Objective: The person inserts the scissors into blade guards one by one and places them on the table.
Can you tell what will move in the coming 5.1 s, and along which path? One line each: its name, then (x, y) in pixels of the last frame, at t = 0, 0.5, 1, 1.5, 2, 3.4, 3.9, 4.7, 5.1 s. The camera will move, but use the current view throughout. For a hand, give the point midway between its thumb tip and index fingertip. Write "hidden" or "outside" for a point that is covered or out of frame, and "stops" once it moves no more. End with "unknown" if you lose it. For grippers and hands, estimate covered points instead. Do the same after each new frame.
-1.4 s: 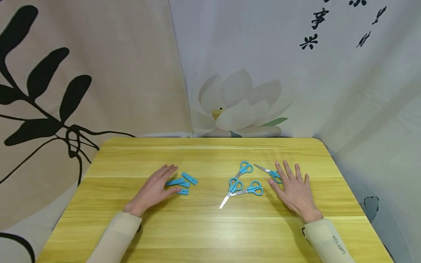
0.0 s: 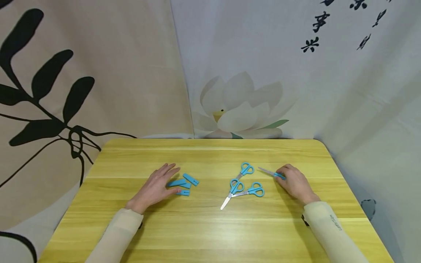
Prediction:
blue-handled scissors: (274, 175) (277, 175) (275, 177) (272, 178) (266, 178) (244, 183) (235, 185) (228, 188) (227, 189)
blue blade guard: (176, 183) (176, 183) (177, 182) (178, 182) (177, 183) (193, 185) (198, 187) stops
left hand: (177, 179) (178, 180) (178, 183) (177, 183) (176, 183) (191, 187) (195, 188) stops
right hand: (271, 175) (274, 176) (273, 180) (270, 180) (264, 180) (243, 185) (235, 188) (227, 190) (226, 191)

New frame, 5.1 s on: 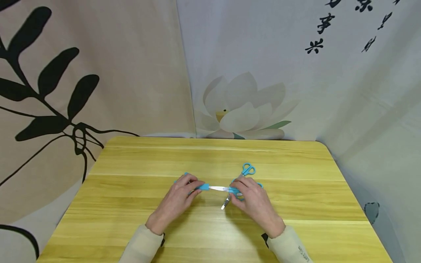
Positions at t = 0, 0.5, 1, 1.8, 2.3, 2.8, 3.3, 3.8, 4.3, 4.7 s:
blue blade guard: (202, 187) (203, 188) (206, 189) (206, 189) (207, 190) stops

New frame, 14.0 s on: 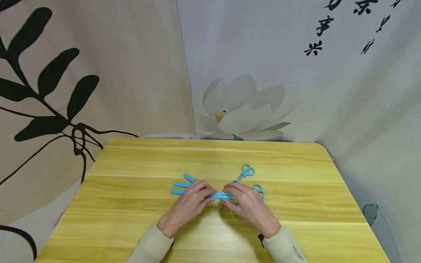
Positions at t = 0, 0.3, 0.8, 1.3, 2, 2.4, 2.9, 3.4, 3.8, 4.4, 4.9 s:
blue-handled scissors: (224, 195) (224, 195) (222, 194) (210, 181) (202, 166) (199, 165) stops
blue blade guard: (214, 195) (214, 195) (212, 194) (199, 181) (191, 165) (189, 164) stops
left hand: (212, 197) (212, 196) (209, 195) (198, 182) (190, 166) (188, 164) (187, 165) (187, 162) (186, 157) (182, 173) unknown
right hand: (219, 196) (219, 196) (216, 193) (229, 185) (245, 183) (246, 184) (247, 185) (247, 185) (245, 185) (243, 190) (243, 195)

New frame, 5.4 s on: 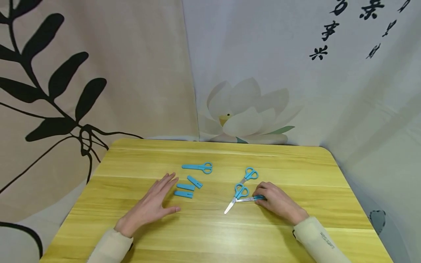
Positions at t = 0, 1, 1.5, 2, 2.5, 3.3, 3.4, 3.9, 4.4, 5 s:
blue-handled scissors: (253, 199) (264, 201) (264, 200) (263, 199) (262, 199) (259, 198) (257, 197) (253, 196) (247, 196) (239, 198)
blue blade guard: (184, 194) (184, 194) (184, 195) (184, 195) (184, 196) (185, 196) (186, 196) (190, 195) (195, 197) (199, 199)
left hand: (175, 193) (183, 195) (185, 196) (184, 196) (184, 196) (186, 196) (187, 196) (191, 195) (196, 198) (200, 200)
right hand: (250, 200) (261, 201) (261, 201) (260, 200) (259, 200) (255, 199) (254, 199) (250, 197) (243, 197) (235, 198)

